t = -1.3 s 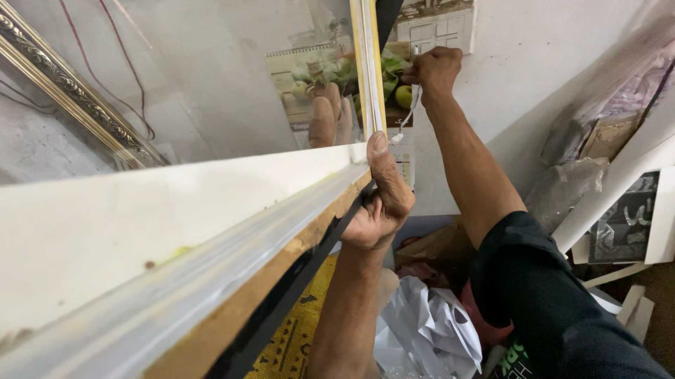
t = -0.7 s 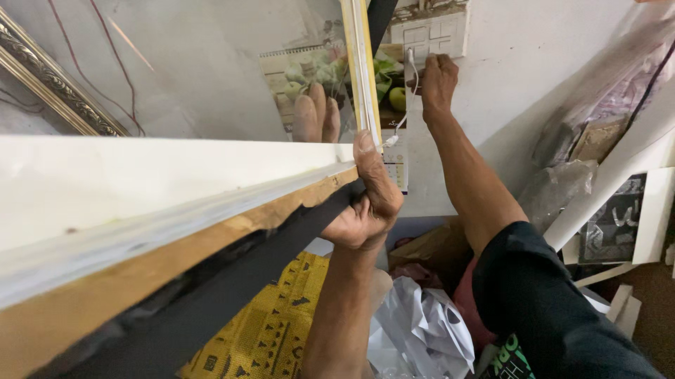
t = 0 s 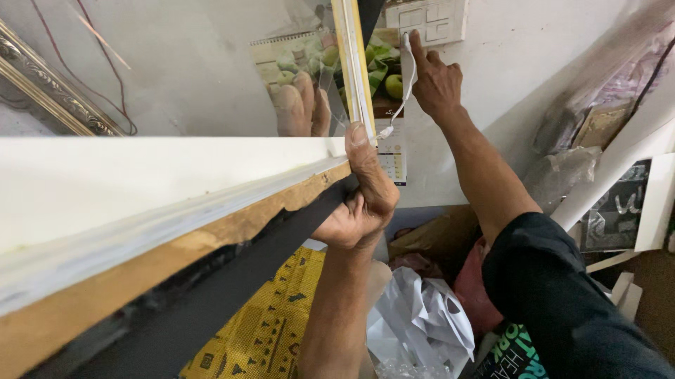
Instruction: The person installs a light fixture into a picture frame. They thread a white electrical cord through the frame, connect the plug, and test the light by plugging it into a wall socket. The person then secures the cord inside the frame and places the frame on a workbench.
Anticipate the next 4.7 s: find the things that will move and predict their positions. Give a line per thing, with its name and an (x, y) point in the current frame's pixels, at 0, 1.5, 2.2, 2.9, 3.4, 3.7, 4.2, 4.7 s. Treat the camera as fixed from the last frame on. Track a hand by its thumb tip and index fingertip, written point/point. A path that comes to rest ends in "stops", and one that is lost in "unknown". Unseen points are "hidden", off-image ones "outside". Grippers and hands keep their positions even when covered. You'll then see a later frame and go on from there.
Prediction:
black picture frame with glass and white lining: (179, 121) (195, 118) (204, 104) (204, 90) (216, 90) (213, 78) (217, 79) (227, 121)
white electrical cord with plug: (408, 88) (405, 87) (411, 96) (405, 91) (413, 95) (412, 90) (383, 214) (416, 180)
left hand: (364, 135)/(326, 125) (316, 125)/(203, 148) (320, 123)/(202, 152) (323, 119)/(215, 148) (324, 118)/(221, 148) (331, 115)/(225, 141) (319, 109)/(217, 140) (289, 112)/(186, 160)
right hand: (428, 76)/(415, 29) (379, 140)/(377, 124) (378, 139)/(369, 114) (387, 143)/(369, 128) (390, 139)/(383, 115) (389, 133)/(374, 118) (386, 139)/(386, 136) (444, 166)/(442, 179)

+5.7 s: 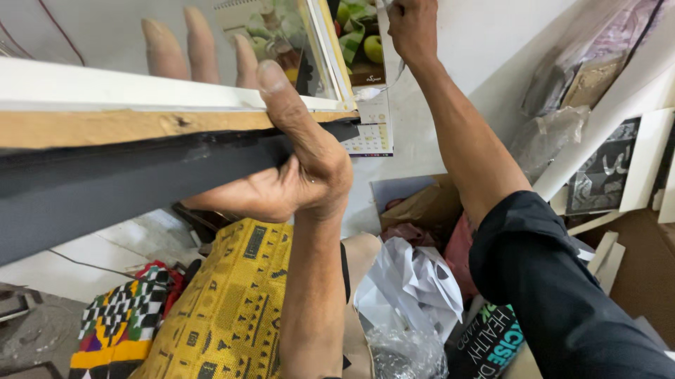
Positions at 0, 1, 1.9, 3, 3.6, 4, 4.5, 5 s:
black picture frame with glass and white lining: (169, 63) (137, 62) (155, 68) outside outside outside outside outside
white electrical cord with plug: (401, 65) (378, 63) (385, 61) outside hidden hidden hidden hidden
left hand: (256, 79)/(130, 138) (268, 73)/(137, 95) (266, 84)/(132, 133) outside outside outside outside outside
right hand: (395, 2)/(394, 17) outside/(370, 5) outside/(382, 11) outside unknown

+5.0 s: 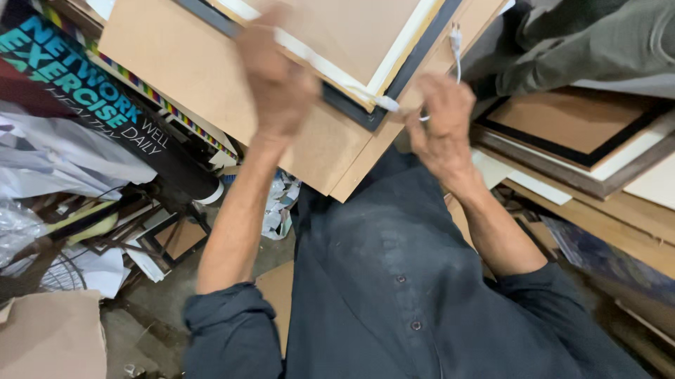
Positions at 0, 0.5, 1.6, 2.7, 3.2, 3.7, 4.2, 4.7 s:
black picture frame with glass and white lining: (335, 21) (335, 21) (335, 21) (335, 21) (335, 21) (335, 21) (335, 21) (370, 1)
white electrical cord with plug: (456, 74) (456, 112) (453, 100) (453, 93) (459, 97) (457, 90) (459, 91) (452, 83)
left hand: (305, 53)/(283, 18) (378, 97)/(374, 93) (381, 95)/(379, 94) (387, 97)/(378, 93) (383, 96)/(379, 85) (387, 93)/(379, 90) (332, 86)/(305, 70) (336, 49)/(290, 61)
right hand: (411, 114)/(419, 82) (394, 119)/(394, 105) (393, 106)/(392, 101) (393, 102)/(393, 96) (398, 104)/(398, 97) (393, 97)/(396, 91) (399, 99)/(404, 83) (488, 35)/(511, 19)

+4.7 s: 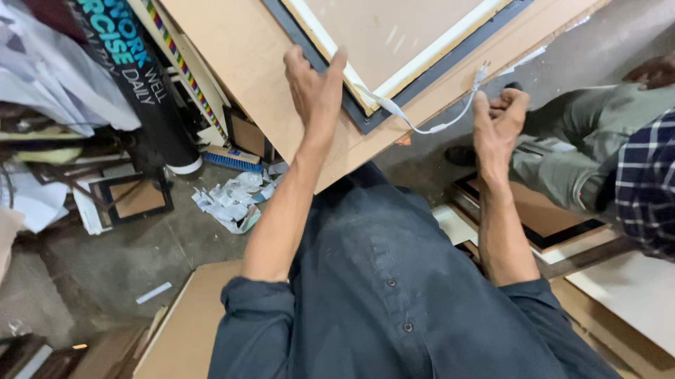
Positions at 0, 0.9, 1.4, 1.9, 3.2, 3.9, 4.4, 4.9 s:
black picture frame with glass and white lining: (385, 23) outside (274, 89) outside hidden hidden hidden hidden
white electrical cord with plug: (438, 128) (476, 117) (288, 159) outside outside hidden hidden hidden
left hand: (344, 56)/(300, 54) (350, 7)/outside (231, 31)/(196, 17) outside unknown
right hand: (478, 96)/(500, 90) (513, 53)/(514, 41) unknown

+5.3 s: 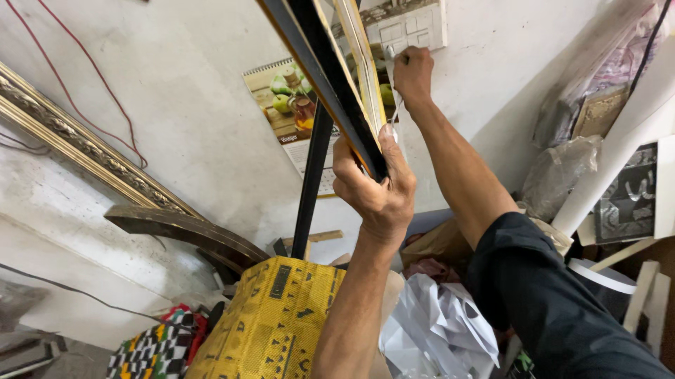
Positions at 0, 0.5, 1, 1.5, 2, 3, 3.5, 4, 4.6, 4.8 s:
black picture frame with glass and white lining: (327, 58) (322, 54) (325, 56) (320, 58) (262, 93) hidden hidden hidden hidden hidden
white electrical cord with plug: (395, 103) (396, 107) (403, 106) (397, 103) (406, 130) outside hidden hidden hidden hidden
left hand: (387, 130)/(355, 131) (385, 127)/(354, 129) (387, 128)/(355, 129) (381, 131)/(347, 131) (350, 165)/(306, 168) outside unknown

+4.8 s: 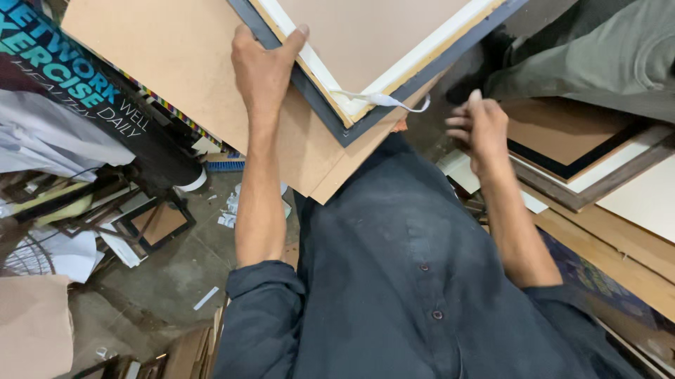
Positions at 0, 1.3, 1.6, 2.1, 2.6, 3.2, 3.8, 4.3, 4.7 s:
black picture frame with glass and white lining: (364, 26) outside stops
white electrical cord with plug: (420, 108) (383, 107) (385, 110) (390, 114) (452, 111) (401, 162) (401, 157) (401, 156) (392, 157)
left hand: (302, 28)/(271, 32) (363, 104)/(364, 101) (367, 102)/(365, 102) (338, 115)/(334, 87) (369, 126)/(383, 125) (377, 127)/(378, 123) (355, 125)/(369, 123) (354, 119)/(366, 121) (351, 123)/(365, 119)
right hand: (471, 95)/(467, 103) (387, 110)/(382, 99) (386, 106)/(384, 98) (386, 118)/(387, 108) (380, 136)/(370, 118) (376, 88)/(376, 91) (347, 97)/(360, 105) (347, 101)/(358, 111) (351, 96)/(362, 110)

